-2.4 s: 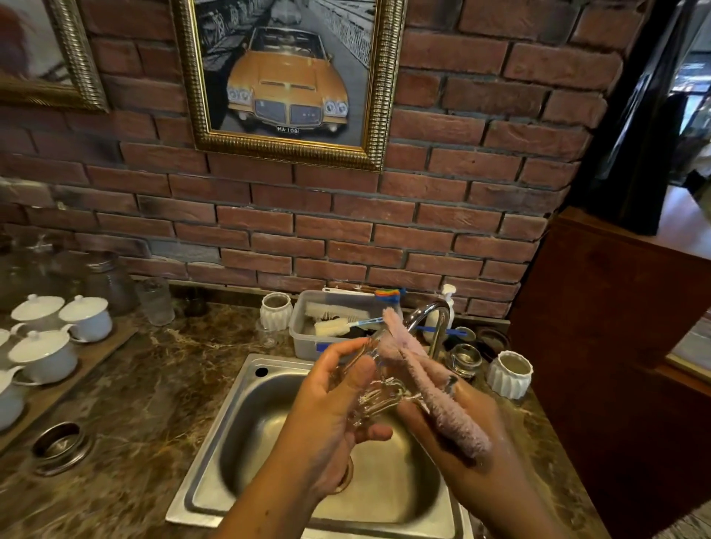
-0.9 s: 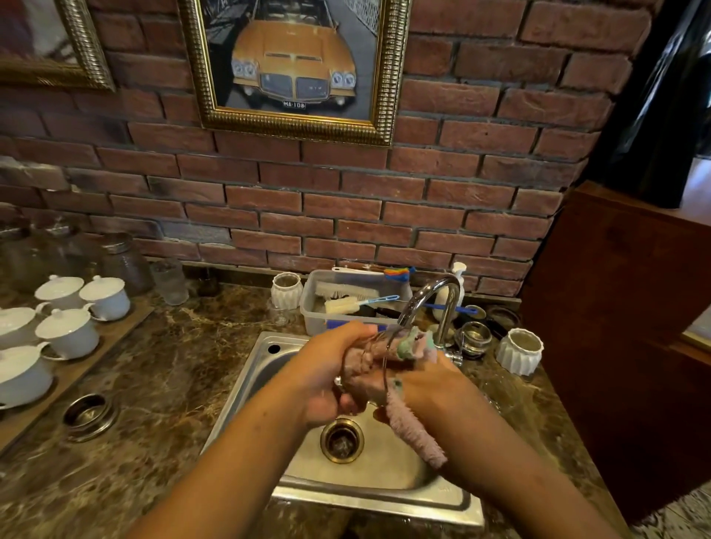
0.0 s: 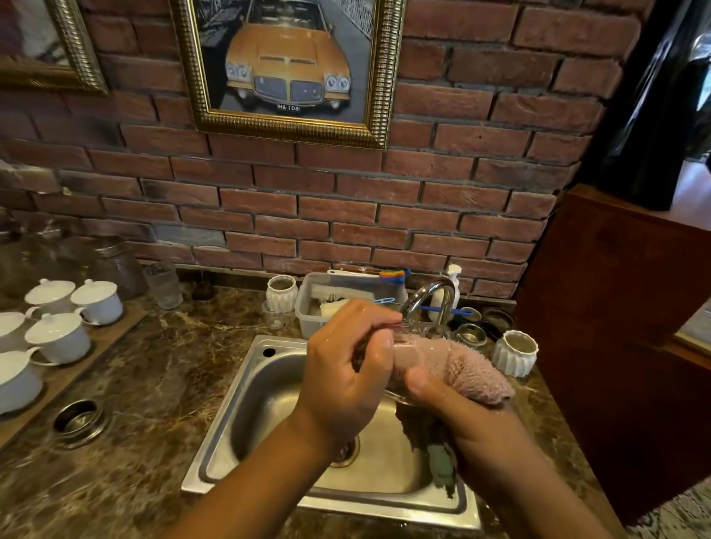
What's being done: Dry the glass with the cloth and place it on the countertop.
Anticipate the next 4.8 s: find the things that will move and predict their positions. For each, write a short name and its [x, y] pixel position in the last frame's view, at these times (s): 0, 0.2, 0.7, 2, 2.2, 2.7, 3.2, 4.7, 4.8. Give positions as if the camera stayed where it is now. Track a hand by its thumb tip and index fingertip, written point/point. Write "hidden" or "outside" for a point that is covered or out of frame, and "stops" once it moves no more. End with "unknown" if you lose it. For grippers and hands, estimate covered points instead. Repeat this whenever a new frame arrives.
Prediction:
small clear drinking glass: [391, 358] [386, 365] [384, 415] [242, 478] [201, 494] [146, 512] [142, 511] hidden hidden
small clear drinking glass: hidden [485, 504] [485, 504] [485, 504] [485, 504] hidden hidden [608, 355] [603, 348]
pink and green cloth: [450, 383] [430, 389] [430, 387] [276, 476] [225, 494] [159, 503] [162, 504] [564, 460] [568, 460]
left hand: [387, 330]/[405, 327] [383, 327]/[397, 342] [402, 408]/[405, 392] [240, 518]/[229, 445] [188, 537]/[185, 464] outside/[128, 478] outside/[114, 467] [512, 413]/[509, 404] [510, 402]/[512, 385]
right hand: [419, 385]/[402, 366] [373, 408]/[355, 404] [392, 393]/[382, 406] [264, 467]/[250, 470] [218, 476]/[204, 485] [149, 485]/[145, 486] [163, 485]/[153, 492] [581, 456]/[537, 452] [582, 453]/[542, 453]

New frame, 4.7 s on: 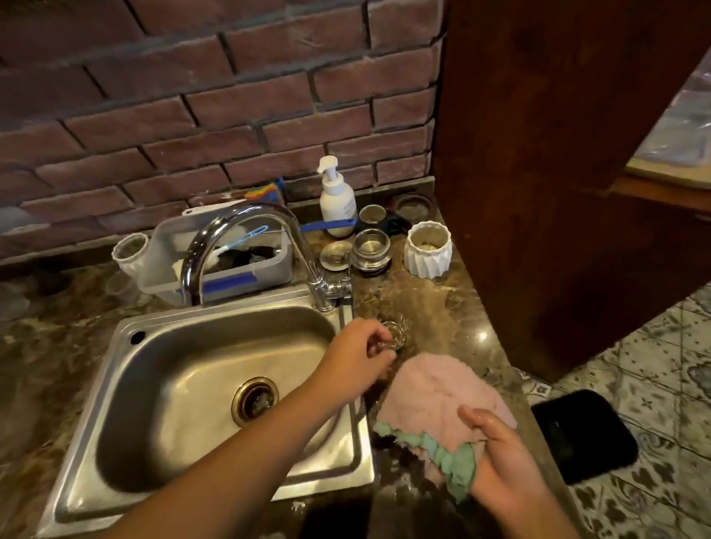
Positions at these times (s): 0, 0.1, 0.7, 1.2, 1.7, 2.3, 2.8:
small clear drinking glass: [390, 333] [389, 332] [397, 327] [376, 327] [279, 483] [1, 518] outside
pink and green cloth: [439, 413] [450, 404] [459, 391] [419, 357] outside outside outside
left hand: [395, 352]/[391, 340] [396, 334]/[398, 311] [395, 344]/[414, 308] [399, 345]/[402, 286] outside/[313, 448] outside unknown
right hand: [445, 421]/[420, 396] [456, 405]/[431, 391] [471, 387]/[447, 383] [392, 362]/[390, 300] [249, 495]/[221, 456] outside unknown

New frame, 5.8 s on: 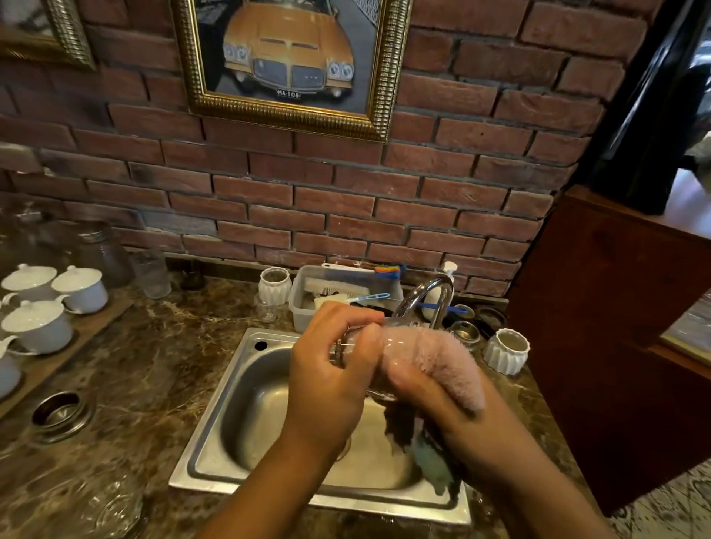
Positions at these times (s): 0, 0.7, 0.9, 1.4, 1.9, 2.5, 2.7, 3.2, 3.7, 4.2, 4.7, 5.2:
small clear drinking glass: [375, 358] [365, 369] [357, 377] [363, 379] [358, 379] [344, 446] [317, 467] [284, 459] [223, 508] [192, 513] [186, 508] [185, 509]
pink and green cloth: [433, 376] [416, 389] [396, 415] [400, 401] [401, 397] [391, 410] [367, 420] [332, 423] [268, 496] [234, 494] [236, 498] [274, 504]
left hand: [370, 321]/[388, 321] [358, 332]/[377, 338] [366, 339]/[380, 360] [362, 338]/[382, 353] [357, 334]/[378, 353] [366, 373]/[386, 411] [339, 390]/[372, 441] [298, 437]/[288, 421] outside/[226, 478] outside/[196, 483] outside/[186, 478] outside/[197, 504]
right hand: [375, 455]/[321, 457] [367, 379]/[352, 373] [385, 421]/[360, 389] [364, 411]/[352, 400] [352, 406]/[346, 399] [344, 419]/[342, 417] [327, 418]/[318, 431] [316, 408]/[315, 399] [245, 495]/[233, 489] [214, 495]/[204, 484] [217, 492]/[211, 482] [270, 502]/[254, 497]

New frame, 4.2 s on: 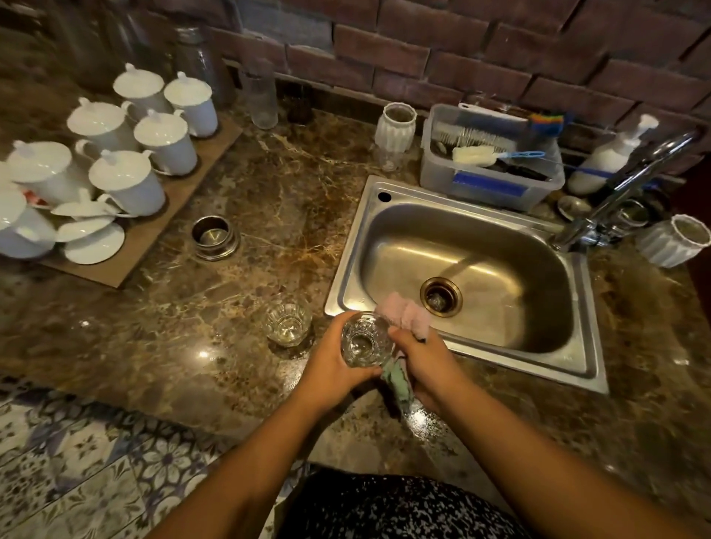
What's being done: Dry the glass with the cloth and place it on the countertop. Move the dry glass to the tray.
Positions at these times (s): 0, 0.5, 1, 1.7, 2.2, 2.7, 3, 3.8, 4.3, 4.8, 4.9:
small clear drinking glass: [366, 341] [355, 336] [354, 336] [354, 336] [354, 336] [354, 336] [354, 336] [354, 336] [344, 331] [345, 337] [334, 340]
pink and green cloth: [402, 333] [404, 338] [459, 349] [458, 408] [447, 404] [436, 402] [436, 400] [465, 393] stops
left hand: [383, 374]/[365, 318] [369, 368]/[350, 312] [397, 369]/[395, 339] [463, 399]/[463, 391] [428, 392]/[422, 351] [434, 414]/[429, 366] [438, 418]/[429, 365] [369, 400]/[361, 382] [292, 351]/[309, 296] [288, 344]/[310, 300] [275, 344]/[295, 297]
right hand: [391, 332]/[379, 321] [394, 330]/[384, 320] [488, 353]/[458, 344] [499, 411]/[490, 400] [511, 396]/[509, 382] [456, 436]/[479, 376] [455, 433]/[480, 374] [420, 402]/[415, 381] [317, 353]/[339, 294] [329, 352]/[338, 305] [313, 354]/[326, 306]

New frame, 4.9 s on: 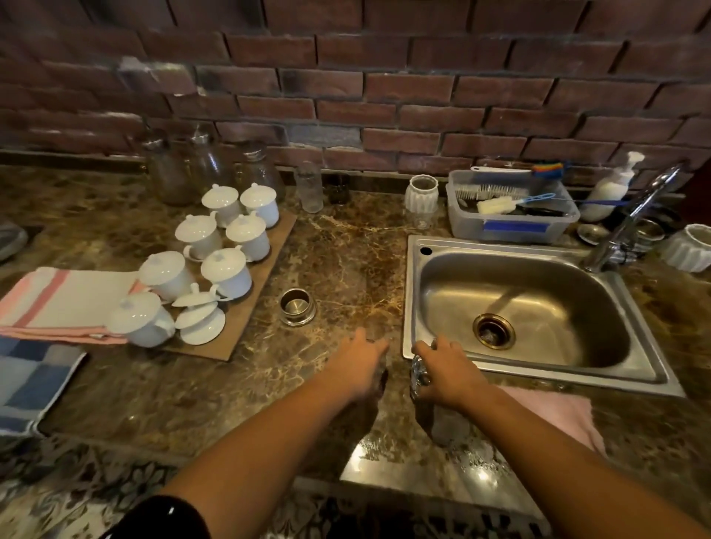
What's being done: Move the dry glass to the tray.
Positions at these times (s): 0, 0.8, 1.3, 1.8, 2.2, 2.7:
small clear drinking glass: [377, 374] [52, 477] [3, 456] [82, 403] [109, 384] [90, 384]
small clear drinking glass: [422, 378] [158, 428] [103, 443] [147, 399] [157, 386] [140, 393]
left hand: [377, 388]/[384, 345] [50, 512]/[52, 443] outside/[13, 425] [78, 408]/[94, 367] [109, 400]/[127, 361] [96, 399]/[104, 340]
right hand: [412, 391]/[412, 348] [141, 457]/[133, 411] [72, 478]/[81, 413] [128, 420]/[141, 375] [142, 398]/[156, 357] [133, 408]/[161, 355]

